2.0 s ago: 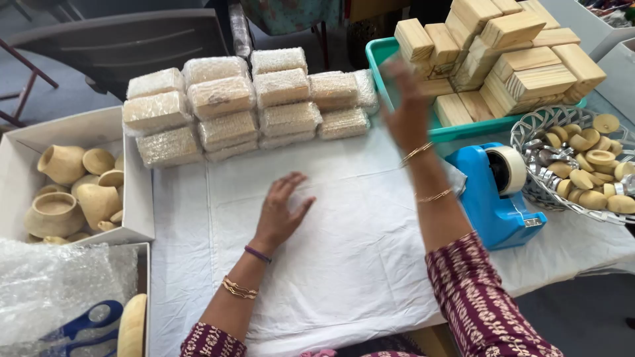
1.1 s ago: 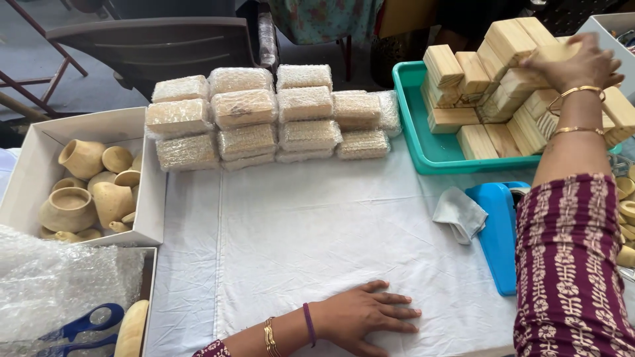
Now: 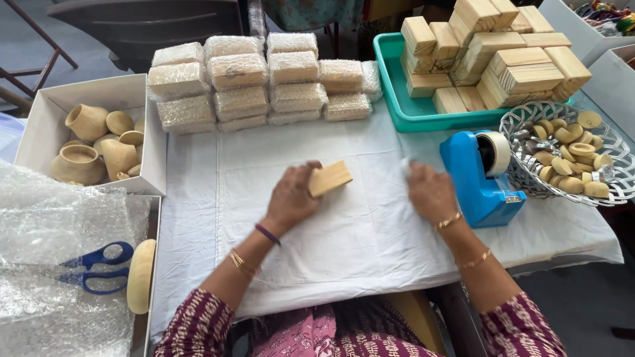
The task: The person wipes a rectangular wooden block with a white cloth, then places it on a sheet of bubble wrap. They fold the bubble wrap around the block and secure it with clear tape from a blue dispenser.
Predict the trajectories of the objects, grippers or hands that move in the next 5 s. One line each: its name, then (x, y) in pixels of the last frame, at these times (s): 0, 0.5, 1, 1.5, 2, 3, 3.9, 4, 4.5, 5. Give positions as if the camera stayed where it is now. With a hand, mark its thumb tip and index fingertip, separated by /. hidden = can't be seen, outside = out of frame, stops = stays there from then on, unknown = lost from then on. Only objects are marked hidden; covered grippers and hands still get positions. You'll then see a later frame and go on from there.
rectangular wooden block: (329, 178) (319, 156) (332, 154) (319, 161) (317, 158) (317, 161) (323, 162) (320, 152) (319, 149) (313, 156)
small white cloth: (408, 167) (321, 118) (307, 152) (330, 136) (314, 142) (328, 140) (342, 123) (343, 118) (307, 144) (324, 133)
left hand: (321, 197)/(317, 166) (324, 175)/(310, 146) (314, 178)/(309, 160) (323, 181)/(308, 158) (318, 178)/(307, 159) (324, 182)/(310, 160) (322, 176)/(310, 161) (317, 172)/(308, 155) stops
right hand: (409, 183)/(414, 171) (321, 127)/(325, 122) (308, 162)/(314, 161) (323, 150)/(330, 144) (313, 158)/(316, 152) (324, 149)/(330, 145) (340, 126)/(346, 127) (341, 124)/(345, 124) (314, 153)/(317, 146) (317, 152)/(321, 145)

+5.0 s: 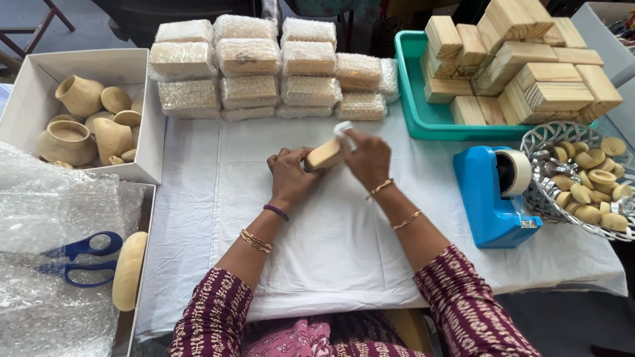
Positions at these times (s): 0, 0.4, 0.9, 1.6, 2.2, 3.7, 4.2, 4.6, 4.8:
rectangular wooden block: (325, 155) (323, 156) (322, 158) (328, 156) (340, 166) (322, 160) (336, 152) (333, 159) (335, 148)
small white cloth: (343, 132) (340, 133) (333, 142) (345, 134) (366, 116) (340, 135) (315, 154) (370, 122) (314, 149)
left hand: (327, 171)/(316, 155) (329, 169)/(318, 154) (327, 170)/(317, 158) (330, 172)/(317, 156) (335, 176)/(328, 153) (326, 178)/(311, 157) (324, 180)/(311, 161) (330, 173)/(320, 141) (319, 168)/(312, 155)
right hand: (329, 149)/(333, 141) (336, 141)/(340, 138) (323, 154)/(326, 145) (331, 149)/(337, 142) (361, 121)/(366, 117) (332, 146)/(337, 142) (314, 163)/(317, 159) (365, 122)/(370, 121) (317, 159)/(323, 145)

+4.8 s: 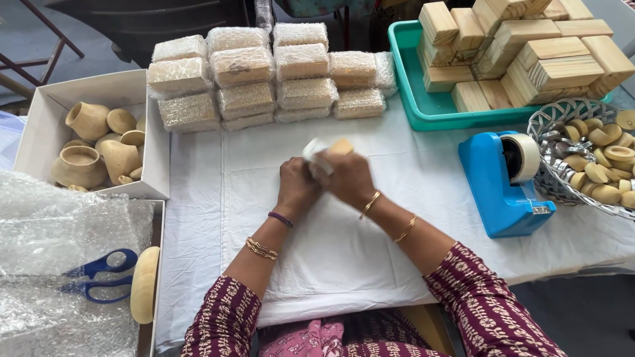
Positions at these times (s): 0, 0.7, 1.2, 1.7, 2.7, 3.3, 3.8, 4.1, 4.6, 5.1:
rectangular wooden block: (337, 151) (326, 165) (337, 152) (321, 168) (332, 155) (322, 162) (334, 154) (320, 164) (327, 161) (320, 160)
small white cloth: (316, 154) (341, 138) (318, 156) (327, 150) (314, 163) (342, 141) (316, 162) (337, 144) (364, 128) (338, 137)
left hand: (322, 172)/(315, 159) (333, 179)/(323, 159) (328, 177)/(316, 158) (327, 180)/(318, 165) (320, 174)/(310, 152) (328, 179)/(313, 156) (324, 178)/(311, 154) (329, 179)/(312, 156) (325, 172)/(310, 160) (322, 174)/(304, 137)
right hand: (319, 163)/(324, 149) (336, 155)/(340, 141) (322, 168)/(322, 154) (320, 166)/(321, 155) (310, 180)/(310, 172) (335, 150)/(336, 144) (310, 178)/(313, 173) (329, 157)/(335, 151) (358, 131)/(362, 128) (330, 158)/(329, 147)

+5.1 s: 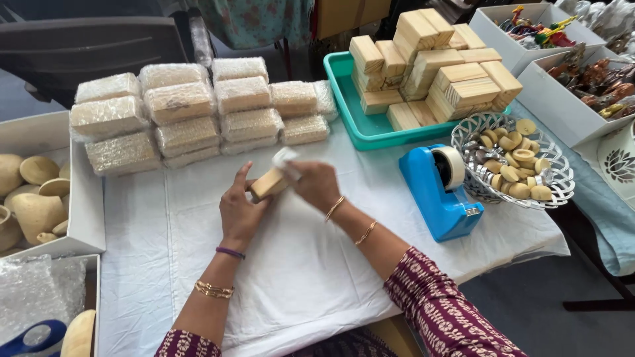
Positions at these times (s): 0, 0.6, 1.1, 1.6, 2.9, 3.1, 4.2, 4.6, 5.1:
rectangular wooden block: (269, 183) (283, 172) (270, 186) (275, 184) (281, 175) (270, 185) (282, 176) (283, 176) (277, 186)
small white cloth: (285, 160) (264, 181) (271, 172) (293, 156) (263, 179) (284, 159) (258, 185) (259, 184) (289, 157)
left hand: (273, 197)/(250, 162) (270, 195)/(255, 163) (273, 196)/(250, 155) (277, 197)/(250, 155) (273, 201)/(258, 181) (278, 203)/(258, 178) (272, 202)/(262, 190) (275, 203)/(265, 187) (283, 199)/(265, 179)
right hand: (279, 181)/(277, 170) (271, 191)/(267, 177) (267, 192)/(266, 179) (285, 165)/(287, 158) (263, 191)/(263, 186) (279, 166)/(283, 160) (261, 197)/(260, 186) (260, 196)/(261, 183) (284, 160)/(288, 154)

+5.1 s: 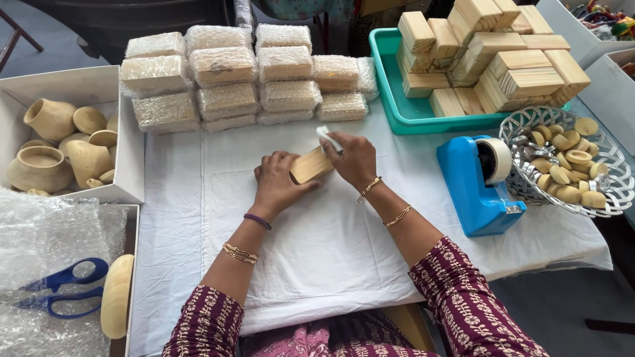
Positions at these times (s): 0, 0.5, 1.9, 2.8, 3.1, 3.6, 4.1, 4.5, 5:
rectangular wooden block: (312, 165) (306, 169) (309, 162) (310, 161) (300, 162) (326, 136) (332, 133) (311, 155) (341, 135)
small white cloth: (327, 137) (322, 143) (304, 158) (340, 137) (314, 148) (306, 149) (353, 125) (326, 135) (339, 128)
left hand: (315, 179)/(300, 157) (316, 188)/(298, 166) (308, 184)/(294, 161) (312, 177)/(294, 160) (305, 163)/(291, 161) (299, 173)/(296, 167) (329, 172)/(302, 140) (312, 165)/(303, 150) (316, 177)/(304, 155)
right hand: (322, 139)/(326, 134) (316, 152)/(318, 146) (302, 171)/(303, 162) (332, 140)/(338, 136) (314, 157)/(318, 145) (301, 165)/(303, 157) (357, 118)/(350, 117) (326, 135)/(327, 129) (338, 132)/(336, 128)

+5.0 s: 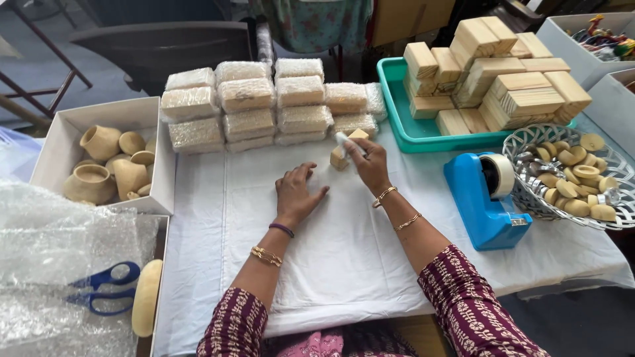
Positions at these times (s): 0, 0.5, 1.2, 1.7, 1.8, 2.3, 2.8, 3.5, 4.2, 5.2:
rectangular wooden block: (348, 149) (321, 169) (316, 178) (328, 165) (317, 175) (322, 174) (327, 169) (324, 172) (323, 176) (321, 176)
small white cloth: (346, 143) (344, 156) (324, 159) (311, 171) (319, 162) (339, 151) (313, 168) (314, 167) (348, 146) (334, 154)
left hand: (326, 188)/(314, 168) (324, 185)/(306, 168) (324, 188)/(312, 177) (322, 189)/(311, 179) (323, 189)/(312, 179) (324, 188)/(313, 178) (320, 187)/(311, 181) (320, 189)/(311, 180) (321, 182)/(312, 170) (326, 199)/(309, 177)
right hand: (346, 146)/(344, 143) (343, 155)/(343, 154) (325, 166)/(327, 157) (313, 179)/(315, 169) (314, 175)/(316, 165) (329, 160)/(334, 153) (314, 176)/(315, 168) (314, 175)/(316, 167) (341, 146)/(346, 142) (326, 165)/(329, 157)

